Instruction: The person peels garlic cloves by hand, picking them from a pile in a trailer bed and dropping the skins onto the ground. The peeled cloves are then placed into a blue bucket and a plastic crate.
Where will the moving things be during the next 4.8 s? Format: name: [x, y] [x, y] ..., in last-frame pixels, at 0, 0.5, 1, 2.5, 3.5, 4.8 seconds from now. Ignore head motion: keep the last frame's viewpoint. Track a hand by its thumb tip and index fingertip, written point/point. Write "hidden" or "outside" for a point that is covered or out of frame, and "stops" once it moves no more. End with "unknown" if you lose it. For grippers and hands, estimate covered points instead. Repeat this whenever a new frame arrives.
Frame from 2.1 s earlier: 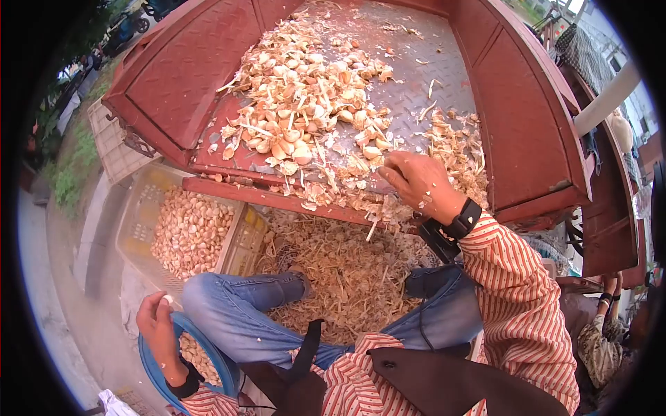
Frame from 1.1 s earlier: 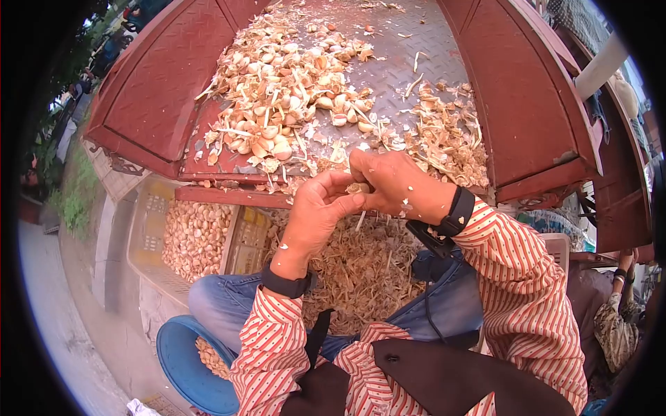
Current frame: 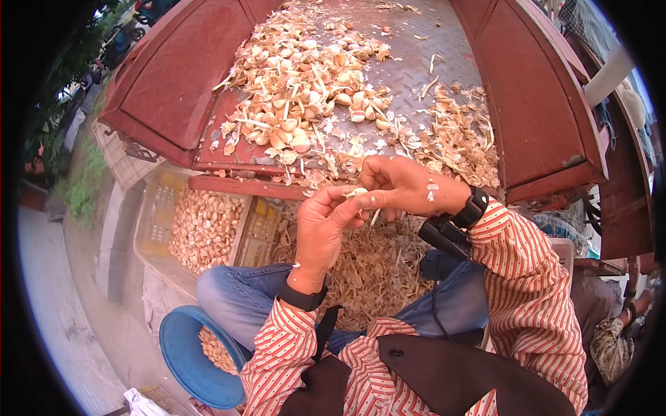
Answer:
left hand: [355, 197]/[357, 188] [351, 201]/[356, 192] [366, 205]/[369, 199] [373, 149]/[367, 134] [185, 336]/[184, 337] outside
right hand: [361, 204]/[376, 200] [376, 205]/[390, 217] [358, 203]/[374, 184] [392, 170]/[399, 160] [359, 153]/[371, 154] [381, 137]/[368, 135]

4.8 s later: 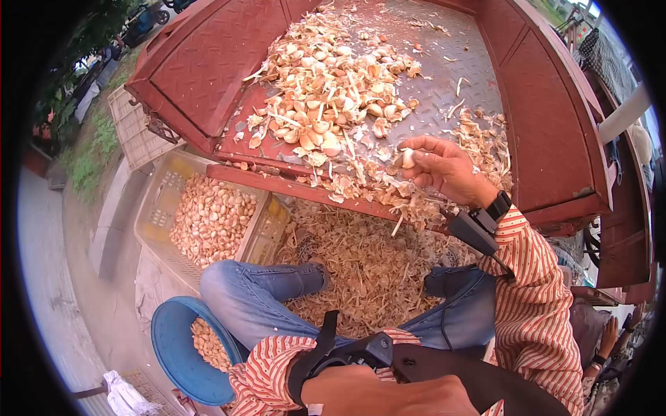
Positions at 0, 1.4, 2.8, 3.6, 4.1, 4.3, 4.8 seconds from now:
plump garlic clove: [408, 158] [397, 124] hidden hidden hidden hidden hidden
small garlic clove: hidden hidden hidden [386, 177] [380, 174] [374, 189] hidden
left hand: outside [398, 127]/[398, 115] [189, 182]/[191, 174] [381, 183]/[382, 171] [374, 187]/[372, 176] [364, 194]/[364, 183] [338, 167]/[329, 152]
right hand: [416, 152]/[403, 148] [608, 348]/[603, 349] [406, 107]/[403, 100] [394, 184]/[394, 176] [391, 186]/[391, 187] [413, 145]/[419, 161] [378, 144]/[385, 150]

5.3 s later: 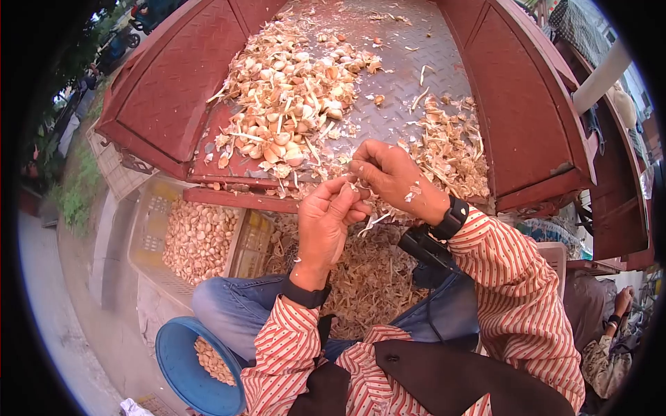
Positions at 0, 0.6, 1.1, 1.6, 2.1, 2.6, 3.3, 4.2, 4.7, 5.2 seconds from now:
pale garlic clove: [354, 184] [187, 226] [295, 214] hidden hidden hidden hidden hidden hidden hidden
tan garlic clove: hidden hidden hidden [364, 141] [355, 142] [345, 144] [221, 160] hidden hidden hidden
left hand: [346, 189]/[352, 178] [174, 219]/[184, 208] [280, 210]/[315, 190] outside outside [189, 213]/[189, 198] [221, 179]/[226, 165] [185, 217]/[181, 211] [374, 170]/[375, 159] [357, 179]/[361, 177]
right hand: [355, 165]/[358, 168] [328, 117]/[324, 105] [365, 170]/[359, 156] [373, 143]/[368, 134] [351, 143]/[346, 135] [347, 152]/[331, 131] [386, 129]/[388, 122] [399, 158]/[402, 144] [387, 170]/[378, 169] [379, 161]/[389, 154]

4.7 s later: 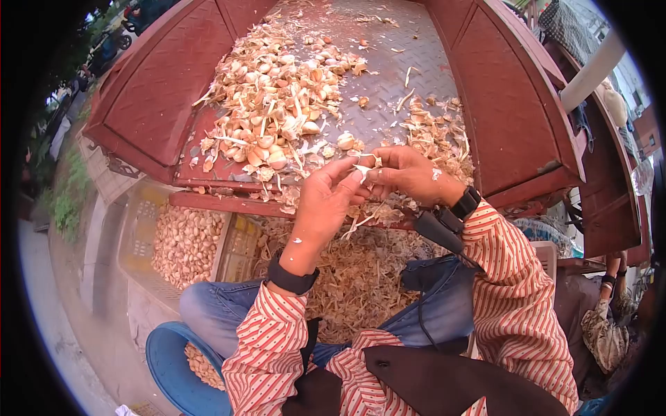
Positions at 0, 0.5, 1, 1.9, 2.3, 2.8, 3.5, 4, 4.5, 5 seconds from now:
garlic clove with white skin: [362, 171] [352, 180] [382, 285] [160, 276] hidden hidden hidden hidden hidden hidden
cream garlic clove: hidden hidden hidden [358, 158] [330, 176] [327, 181] [322, 196] [318, 209] hidden hidden
left hand: [355, 172]/[357, 161] [338, 182]/[343, 179] [367, 279]/[392, 268] [150, 288]/[153, 261] [324, 181]/[322, 170] [316, 180]/[323, 175] [339, 183]/[340, 172] [303, 201]/[319, 206] [157, 330]/[155, 328] [326, 180]/[324, 162]
right hand: [369, 172]/[361, 171] [360, 163]/[371, 156] [379, 153]/[390, 157] [359, 164]/[360, 155] [338, 185]/[331, 168] [351, 168]/[341, 160] [341, 171]/[348, 175] [363, 168]/[367, 170] [309, 130]/[304, 123] [331, 183]/[331, 173]

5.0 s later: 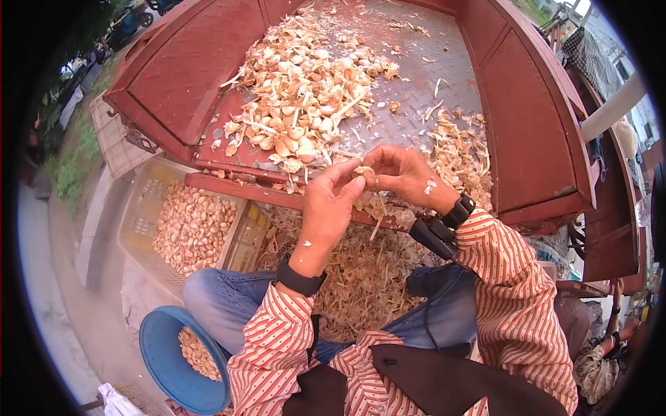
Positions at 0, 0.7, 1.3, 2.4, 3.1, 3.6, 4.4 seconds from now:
garlic clove with tan skin: [364, 172] [361, 185] [365, 216] [150, 205] hidden hidden hidden
pale garlic clove: hidden hidden hidden hidden [343, 180] [380, 180] [363, 191]
left hand: [361, 179]/[359, 161] [347, 187]/[356, 183] [346, 216]/[369, 214] [143, 213]/[130, 208] [327, 189]/[328, 178] [365, 186]/[368, 177] [348, 193]/[357, 185]
right hand: [366, 182]/[366, 172] [369, 197]/[362, 174] [379, 163]/[377, 182] [306, 156]/[308, 149] [356, 170]/[346, 172] [383, 189]/[374, 177] [370, 197]/[359, 176]

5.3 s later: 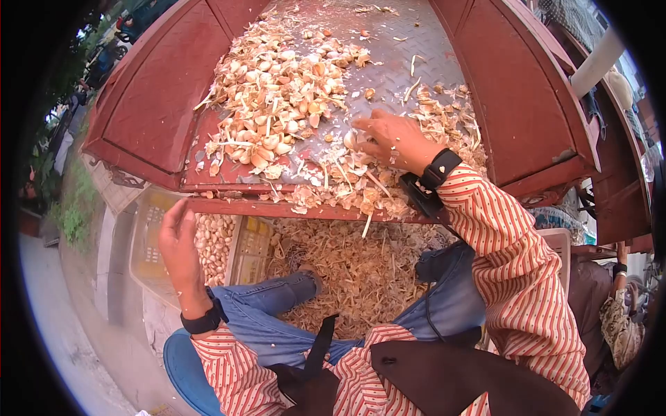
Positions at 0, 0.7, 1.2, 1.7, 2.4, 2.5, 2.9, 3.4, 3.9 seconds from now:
partial garlic bulb with stalk: [354, 138] [381, 132] [363, 147] hidden hidden hidden hidden hidden hidden
left hand: [190, 214]/[187, 199] [381, 130]/[380, 128] [342, 161]/[345, 152] [204, 198]/[196, 180] [298, 233]/[363, 227] outside/[443, 406] outside outside [242, 177]/[241, 166]
right hand: [363, 144]/[362, 130] [396, 140]/[392, 122] [381, 151]/[384, 155] [352, 159]/[347, 145] [329, 118]/[323, 97] [309, 89]/[303, 69] [324, 128]/[315, 111] [333, 155]/[325, 148] [358, 160]/[346, 153]

